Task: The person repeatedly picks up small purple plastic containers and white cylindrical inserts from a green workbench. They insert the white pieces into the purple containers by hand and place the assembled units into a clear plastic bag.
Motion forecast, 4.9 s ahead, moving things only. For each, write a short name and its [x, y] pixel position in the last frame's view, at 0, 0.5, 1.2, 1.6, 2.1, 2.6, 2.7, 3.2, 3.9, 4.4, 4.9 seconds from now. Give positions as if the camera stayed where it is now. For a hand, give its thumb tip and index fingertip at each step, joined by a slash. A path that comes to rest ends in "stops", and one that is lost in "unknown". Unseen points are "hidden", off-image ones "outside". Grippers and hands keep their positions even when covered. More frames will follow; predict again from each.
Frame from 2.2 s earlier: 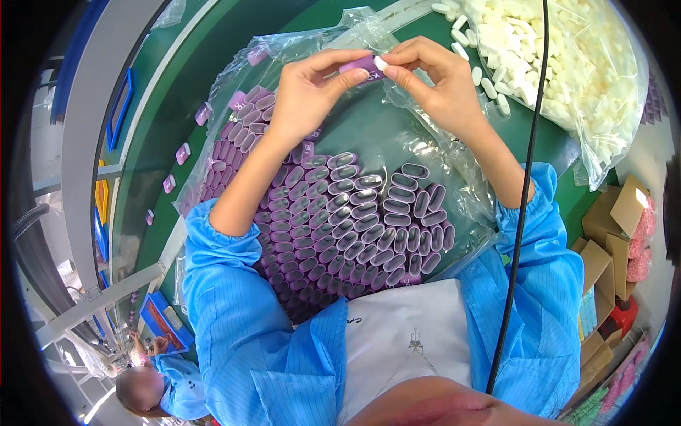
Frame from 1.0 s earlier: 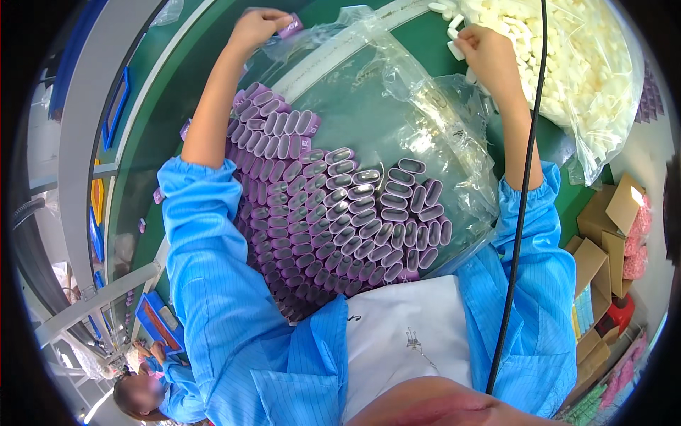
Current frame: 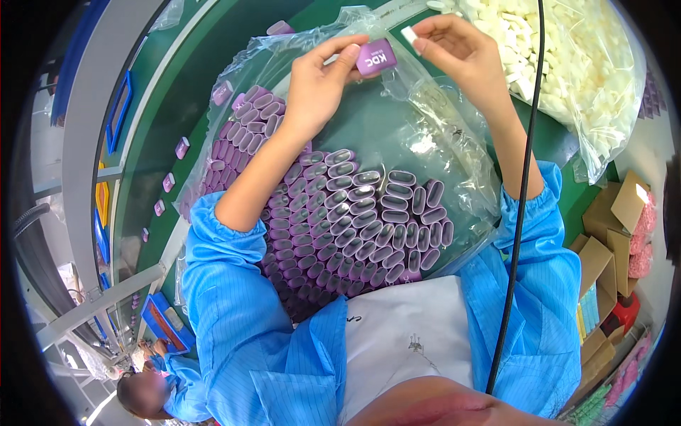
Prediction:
purple KDC container: [375, 58] [382, 61] [378, 61] [371, 46] [286, 33] stops
purple KDC container: hidden hidden hidden hidden hidden hidden hidden hidden hidden [373, 75] [284, 20]
white oval insert: [410, 36] [396, 53] [389, 48] hidden hidden hidden hidden hidden hidden hidden hidden
white oval insert: hidden hidden hidden hidden hidden hidden hidden hidden hidden [460, 64] [415, 41]
left hand: [360, 49]/[372, 46] [370, 61]/[375, 44] [363, 54]/[371, 44] [356, 37]/[364, 30] [267, 26]/[265, 22] [233, 61]/[228, 61] [239, 76]/[239, 73] [253, 92]/[257, 97] [343, 118]/[342, 96] [373, 79]/[374, 57] [294, 30]/[281, 16]
right hand: [419, 46]/[416, 33] [407, 57]/[400, 45] [404, 61]/[398, 50] [404, 55]/[395, 39] [417, 43]/[412, 35] [413, 48]/[413, 32] [405, 58]/[406, 30] [425, 62]/[415, 46] [454, 33]/[453, 20] [456, 58]/[465, 56] [401, 52]/[400, 36]

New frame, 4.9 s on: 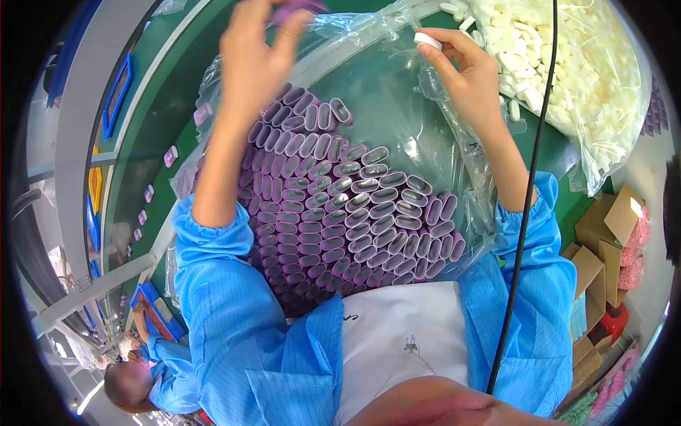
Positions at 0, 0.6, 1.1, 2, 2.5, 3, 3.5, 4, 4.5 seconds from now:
purple KDC container: [297, 10] [288, 73] [299, 75] [354, 59] [356, 60] [359, 65] [358, 65] [360, 63] [280, 49]
white oval insert: [428, 42] [311, 67] [365, 62] [364, 47] [362, 50] [361, 52] [358, 50] [359, 49] hidden
left hand: [306, 20]/[293, 5] [299, 74]/[300, 68] [297, 64]/[306, 67] [354, 65]/[345, 57] [359, 68]/[350, 60] [357, 66]/[356, 57] [358, 66]/[357, 57] [357, 64]/[353, 58] [282, 49]/[270, 44]
right hand: [414, 52]/[413, 35] [308, 77]/[314, 67] [362, 66]/[364, 58] [375, 54]/[367, 42] [375, 56]/[373, 46] [380, 58]/[372, 49] [370, 74]/[355, 53] [373, 69]/[370, 53] [456, 32]/[461, 28]

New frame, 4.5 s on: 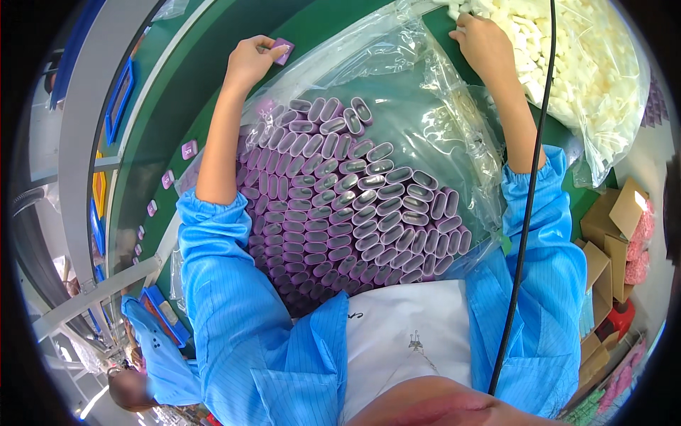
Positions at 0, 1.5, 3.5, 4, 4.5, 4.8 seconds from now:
purple KDC container: [282, 50] [215, 118] stops
purple KDC container: hidden [359, 49] [250, 72] stops
white oval insert: [460, 30] [380, 46] hidden hidden hidden hidden
left hand: [283, 50]/[272, 45] [364, 62]/[361, 38] [349, 38]/[356, 28] [345, 37]/[357, 28] stops
right hand: [455, 28]/[460, 25] [390, 52]/[381, 40] [394, 37]/[391, 30] [397, 35]/[389, 27] [395, 42]/[390, 29] [395, 45]/[387, 29]

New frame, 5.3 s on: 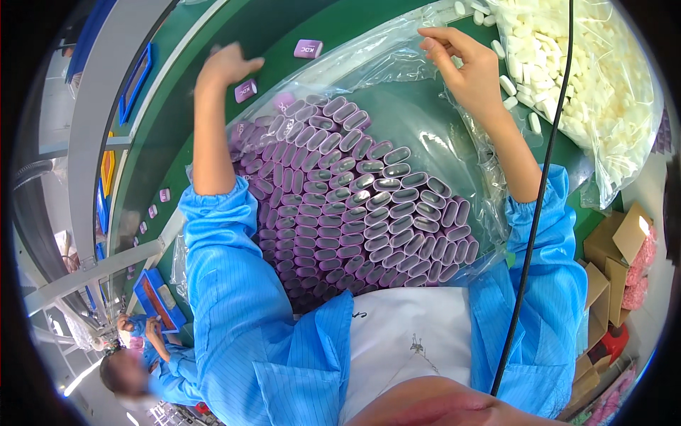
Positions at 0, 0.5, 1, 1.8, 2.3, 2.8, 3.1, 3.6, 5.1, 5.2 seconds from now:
purple KDC container: [246, 91] [242, 96] [230, 107] [190, 151] stops
purple KDC container: hidden hidden hidden [403, 49] [402, 51] [403, 46] [404, 45] [402, 48] [270, 68] [270, 68]
white oval insert: hidden hidden hidden [425, 40] [426, 45] [421, 38] [415, 31] [412, 35] hidden hidden
left hand: [266, 66]/[241, 62] [246, 93]/[236, 90] [314, 82]/[304, 67] [393, 49]/[393, 36] [394, 56]/[395, 39] [385, 42]/[396, 34] [383, 41]/[397, 34] [387, 45]/[398, 32] [400, 75]/[394, 56] [399, 75]/[394, 54]
right hand: [431, 44]/[424, 33] [428, 49]/[424, 40] [497, 45]/[505, 48] [429, 47]/[425, 39] [432, 50]/[422, 38] [431, 48]/[427, 39] [424, 56]/[424, 40] [418, 64]/[419, 42] [419, 64]/[423, 56] [420, 63]/[419, 54]

